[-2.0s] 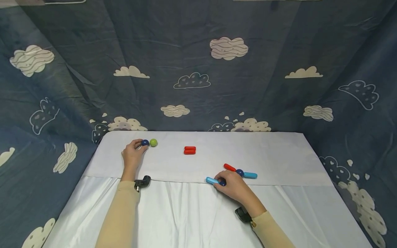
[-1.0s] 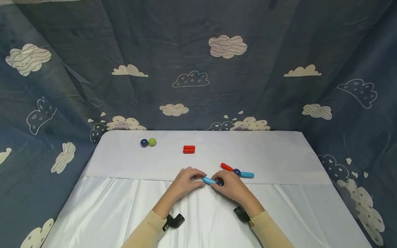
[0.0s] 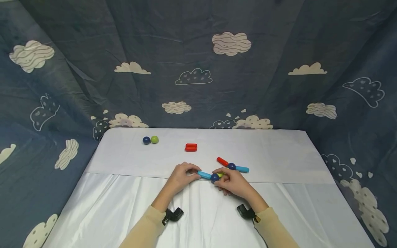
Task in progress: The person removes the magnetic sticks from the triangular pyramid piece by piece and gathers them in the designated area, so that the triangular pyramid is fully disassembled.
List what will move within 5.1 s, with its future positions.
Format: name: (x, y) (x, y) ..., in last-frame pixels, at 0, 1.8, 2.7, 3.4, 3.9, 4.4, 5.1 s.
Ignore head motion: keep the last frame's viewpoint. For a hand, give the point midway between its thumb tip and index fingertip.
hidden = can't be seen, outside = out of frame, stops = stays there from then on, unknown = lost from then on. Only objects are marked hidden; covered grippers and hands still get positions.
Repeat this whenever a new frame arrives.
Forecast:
light blue magnetic stick: (204, 175) (189, 154) stops
dark blue magnetic ball: (215, 178) hidden (217, 174) (216, 173) (216, 174) (218, 179) (187, 152)
left hand: (207, 172) (191, 153) (218, 173) (222, 172) (223, 173) (225, 178) (193, 153)

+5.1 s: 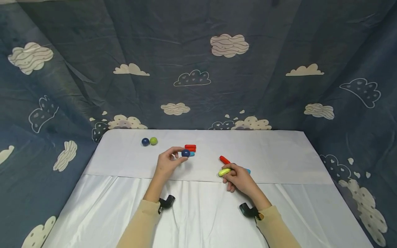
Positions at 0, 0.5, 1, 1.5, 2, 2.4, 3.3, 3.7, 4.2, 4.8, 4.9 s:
dark blue magnetic ball: (185, 153) (138, 143) stops
lime green magnetic stick: (224, 172) (224, 172) (224, 171) (224, 172) (224, 172) (223, 176) (223, 179) (227, 181) (225, 185) (228, 187) (228, 187)
red magnetic stick: (225, 161) (225, 161) (225, 161) (225, 161) (225, 161) (225, 161) (213, 170) (215, 174) (211, 172) stops
dark blue magnetic ball: (233, 166) (233, 166) (233, 166) (233, 166) (233, 166) (233, 166) (222, 167) (223, 169) (221, 173) stops
light blue magnetic stick: (248, 171) (248, 171) (248, 171) (248, 171) (248, 171) (248, 171) (229, 160) (227, 159) (225, 162) stops
left hand: (192, 154) (146, 142) (142, 142) (143, 143) (145, 141) (196, 156) (215, 170) (218, 175) (214, 171) stops

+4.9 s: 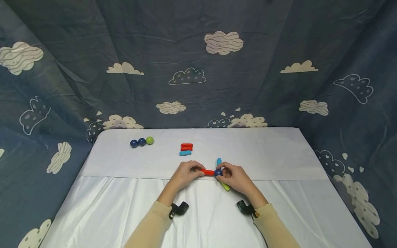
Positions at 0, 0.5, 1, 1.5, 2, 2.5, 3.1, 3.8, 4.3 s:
lime green magnetic stick: (225, 185) (225, 185) (225, 184) (225, 185) (225, 185) (225, 184) (224, 172) (226, 172) (227, 171)
red magnetic stick: (208, 172) (209, 173) (195, 162) (184, 158) stops
light blue magnetic stick: (219, 163) (220, 162) (221, 163) (220, 163) (220, 162) (214, 163) (204, 171) (206, 173) (207, 173)
left hand: (210, 170) (211, 171) (198, 162) (187, 157) (186, 156) (205, 162) (208, 170) stops

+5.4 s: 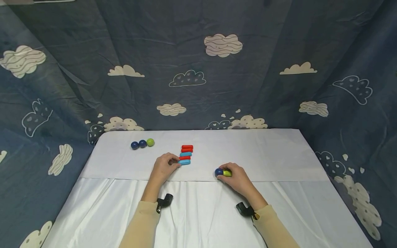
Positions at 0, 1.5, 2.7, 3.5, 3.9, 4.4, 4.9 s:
lime green magnetic stick: (228, 174) (218, 175) (215, 172) stops
dark blue magnetic ball: (219, 172) (207, 174) (203, 173) (204, 172) (189, 159) (151, 147) (138, 149)
left hand: (187, 162) (213, 174) (210, 172) (210, 171) (195, 159) (158, 147) (144, 150)

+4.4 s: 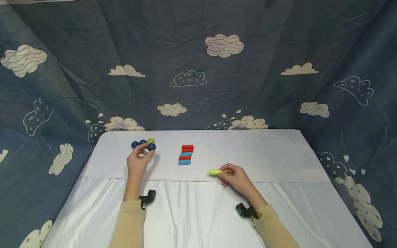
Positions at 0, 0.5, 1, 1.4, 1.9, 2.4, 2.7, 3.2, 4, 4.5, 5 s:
lime green magnetic stick: (215, 172) (215, 173) (215, 173) (215, 173) (216, 173) (216, 172) (215, 172) (213, 173) (209, 171) (188, 167) (185, 167)
dark blue magnetic ball: (151, 147) (139, 149) stops
left hand: (159, 147) (145, 150) (145, 150) (144, 150) (141, 146) (193, 153) (214, 169) (215, 172) (210, 170) (190, 166) (187, 166)
right hand: (224, 172) (224, 173) (224, 172) (224, 173) (224, 173) (224, 172) (224, 172) (222, 173) (217, 171) (198, 167) (195, 167)

